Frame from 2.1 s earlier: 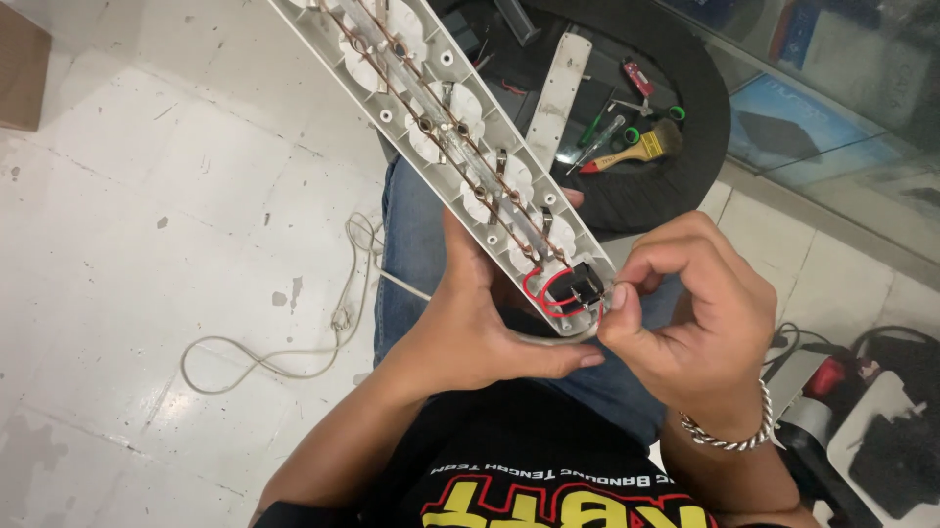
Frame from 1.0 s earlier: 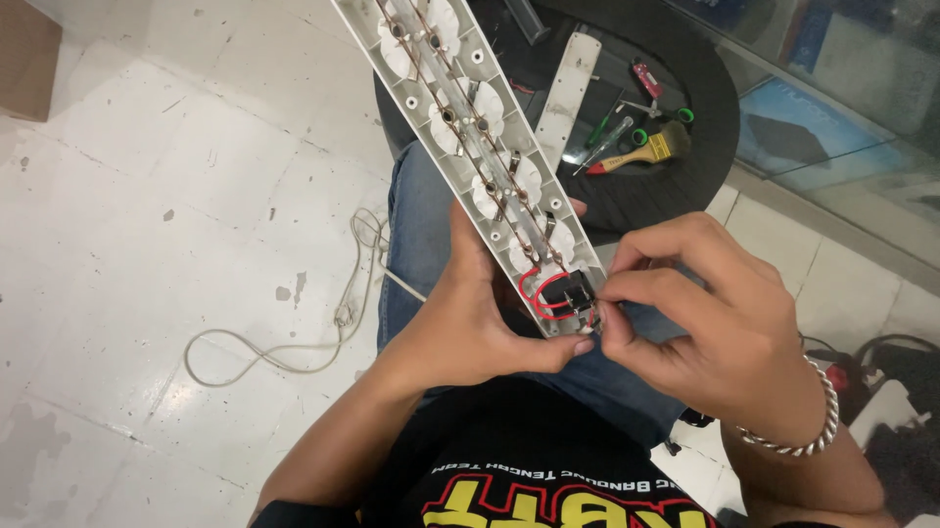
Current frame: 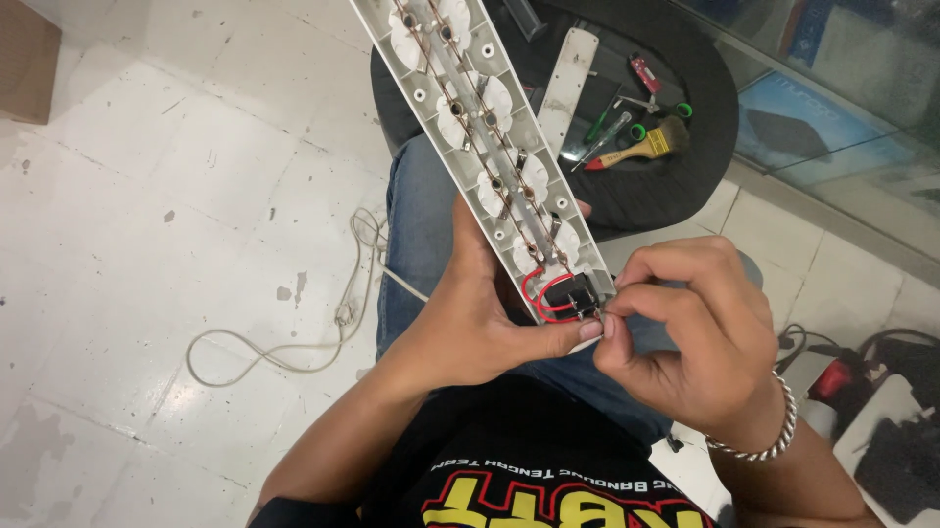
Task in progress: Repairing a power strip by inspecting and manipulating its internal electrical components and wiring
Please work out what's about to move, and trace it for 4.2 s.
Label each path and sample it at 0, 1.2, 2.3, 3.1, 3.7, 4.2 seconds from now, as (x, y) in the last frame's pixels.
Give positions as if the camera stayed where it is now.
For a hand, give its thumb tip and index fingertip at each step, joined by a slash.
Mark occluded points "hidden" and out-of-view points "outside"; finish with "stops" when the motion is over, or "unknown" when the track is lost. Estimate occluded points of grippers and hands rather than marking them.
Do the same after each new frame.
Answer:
white power strip with open back: (476, 117) (460, 122) (533, 103) (611, 105) (546, 104) (529, 134)
white power cord with plug: (391, 274) (393, 275) (397, 272) (375, 251) (393, 270) (395, 269)
left hand: (595, 335)/(529, 191) (597, 324)/(546, 195) (587, 299)/(529, 147) (589, 239)/(581, 97) (572, 157)/(583, 146) (569, 240)/(544, 146)
right hand: (607, 307)/(621, 306) (626, 317)/(617, 303) (599, 287)/(597, 280) (593, 269)/(594, 267) (578, 278)/(595, 259) (645, 278)/(660, 251)

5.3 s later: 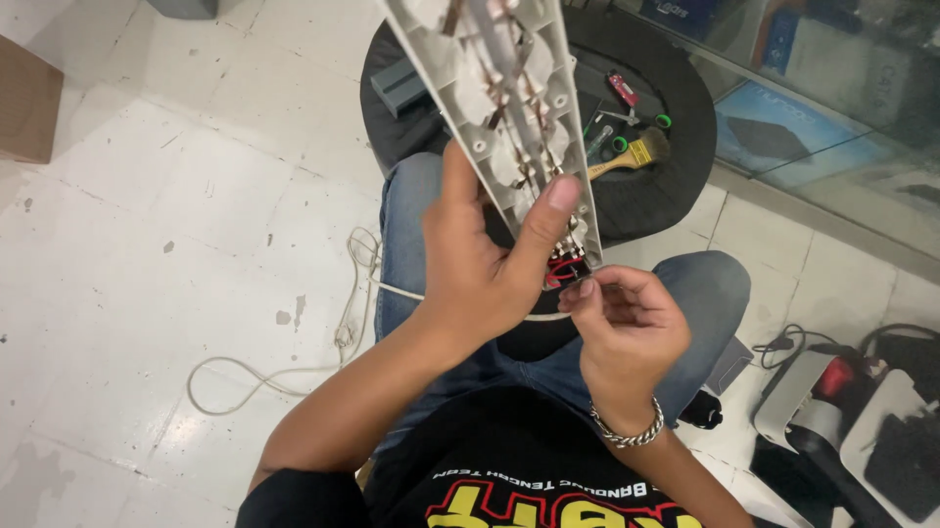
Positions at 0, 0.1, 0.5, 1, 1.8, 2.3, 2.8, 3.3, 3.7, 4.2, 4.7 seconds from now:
white power strip with open back: (507, 100) (531, 111) (541, 149) (516, 159) (508, 156) (508, 155) (499, 154) (513, 164) (542, 185) (488, 199) (443, 134)
white power cord with plug: (388, 287) (388, 287) (425, 296) (451, 295) (437, 298) (437, 297) (442, 287) (452, 287) (389, 281) (390, 281) (414, 293)
left hand: (562, 192)/(520, 144) (553, 182)/(543, 127) (519, 157)/(502, 62) (494, 145)/(503, 99) (486, 146)/(491, 94) (487, 149)/(484, 92) (477, 147)/(477, 97) (465, 149)/(469, 124) (482, 179)/(493, 162) (476, 194)/(445, 150) (406, 111)/(449, 43)
right hand: (584, 278)/(591, 283) (580, 283)/(589, 283) (565, 309)/(582, 306) (574, 307)/(595, 303) (598, 302)/(577, 289) (593, 292)/(577, 294) (593, 292)/(597, 276) (608, 292)/(631, 278) (649, 288)/(657, 286) (641, 278)/(648, 280) (578, 291)/(589, 296)

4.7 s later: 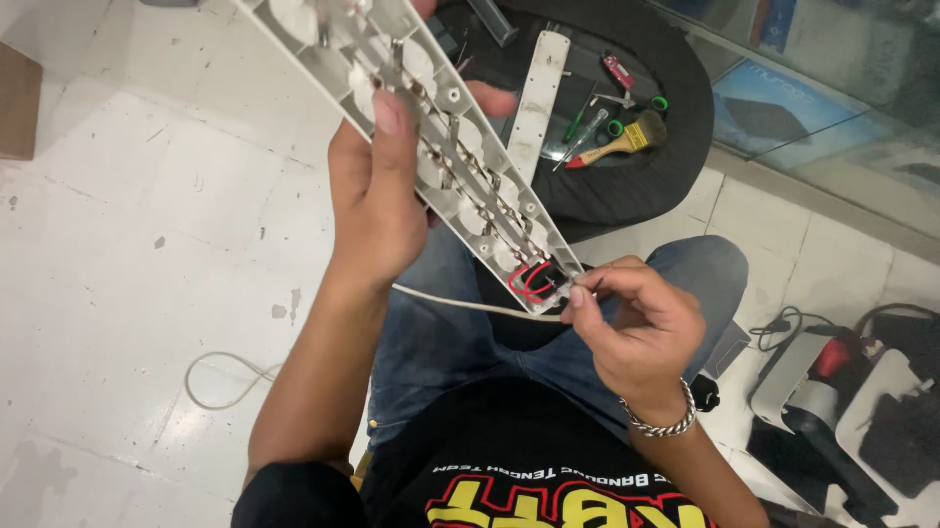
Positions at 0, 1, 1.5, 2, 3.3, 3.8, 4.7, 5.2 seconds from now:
white power strip with open back: (426, 125) (497, 188) (485, 174) (415, 155) (404, 146) (403, 160) (368, 153) (398, 140)
white power cord with plug: (404, 289) (439, 284) (439, 284) (418, 292) (431, 289) (430, 290) (338, 306) (432, 289)
left hand: (384, 101)/(430, 26) (431, 133)/(469, 145) (462, 166)/(437, 117) (416, 129)/(399, 72) (333, 123)/(379, 89) (316, 143)/(344, 79) (261, 161)/(340, 64) (332, 119)/(333, 39)
right hand: (572, 284)/(583, 289) (601, 288)/(615, 282) (635, 266)/(639, 267) (577, 267)/(583, 269) (582, 303)/(583, 292) (572, 302)/(605, 282) (559, 293)/(574, 273) (565, 270)/(599, 238)

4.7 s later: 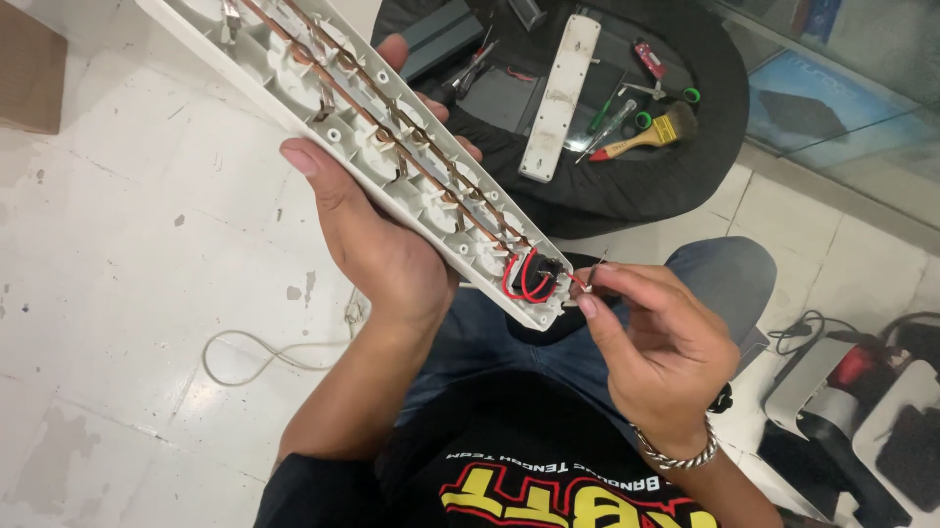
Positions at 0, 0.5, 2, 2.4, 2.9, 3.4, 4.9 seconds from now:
white power strip with open back: (394, 147) (426, 135) (504, 175) (486, 173) (414, 160) (473, 92) (570, 87)
white power cord with plug: (357, 301) (452, 286) (458, 262) (445, 264) (443, 277) (418, 267) (401, 260)
left hand: (286, 154)/(367, 52) (361, 113)/(362, 25) (422, 149)/(421, 121) (371, 182)/(332, 49) (221, 210)/(336, 17) (489, 208)/(571, 162) (549, 239)/(554, 130)
right hand: (583, 297)/(600, 278) (590, 272)/(628, 242) (664, 236)/(721, 229) (679, 254)/(722, 239) (623, 263)/(681, 263) (608, 264)/(638, 255) (602, 255)/(609, 259)

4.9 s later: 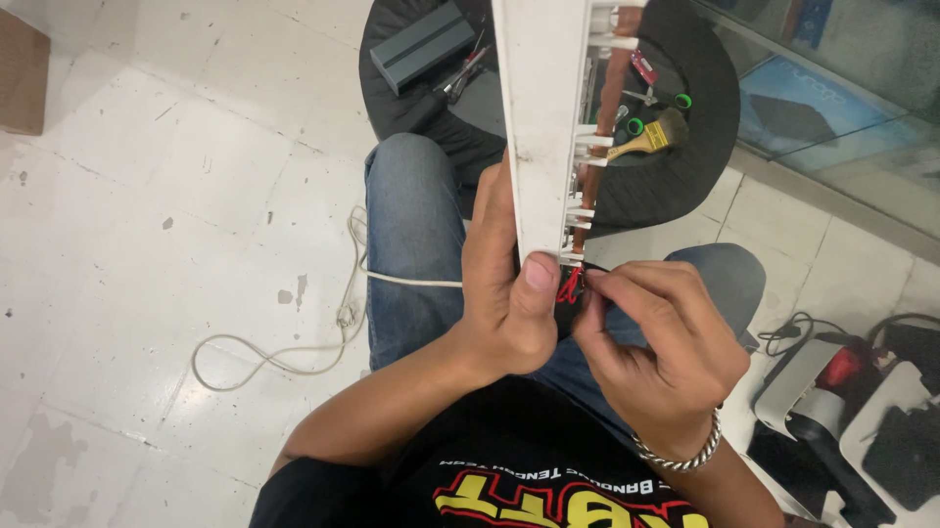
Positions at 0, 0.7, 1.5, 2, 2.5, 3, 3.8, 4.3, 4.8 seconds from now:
white power strip with open back: (558, 110) (559, 114) (570, 118) (569, 122) (578, 123) (563, 118) (575, 124) (578, 125) (594, 124)
left hand: (537, 266)/(544, 150) (524, 265)/(572, 197) (522, 243)/(582, 188) (512, 215)/(581, 175) (558, 265)/(573, 180) (540, 311)/(528, 169) (548, 311)/(522, 158) (557, 316)/(521, 160) (570, 314)/(527, 167)
right hand: (593, 274)/(599, 278) (586, 296)/(606, 270) (577, 307)/(587, 280) (588, 283)/(591, 282) (585, 284)/(589, 282) (566, 282)/(573, 277) (563, 286)/(572, 282) (573, 297)/(573, 295) (581, 310)/(582, 286)

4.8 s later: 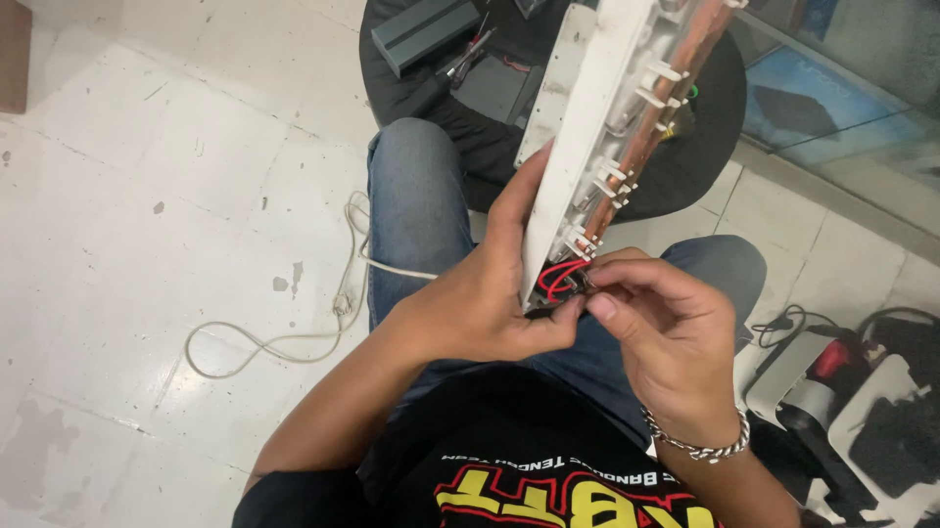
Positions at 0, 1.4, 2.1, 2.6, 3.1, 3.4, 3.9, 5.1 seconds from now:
white power strip with open back: (614, 110) (621, 113) (596, 112) (621, 118) (630, 120) (640, 120) (574, 105) (564, 89)
white power cord with plug: (389, 268) (394, 266) (391, 265) (392, 264) (394, 264) (394, 265) (397, 262) (395, 243)
left hand: (581, 306)/(543, 154) (567, 289)/(574, 170) (565, 268)/(559, 151) (574, 283)/(586, 167) (575, 280)/(587, 169) (576, 285)/(588, 172) (554, 249)/(539, 142) (537, 179)/(537, 154)
right hand: (593, 302)/(593, 277) (592, 291)/(602, 279) (603, 276)/(607, 270) (607, 292)/(610, 277) (603, 284)/(603, 282) (609, 291)/(604, 289) (607, 258)/(605, 272) (556, 179)/(562, 173)

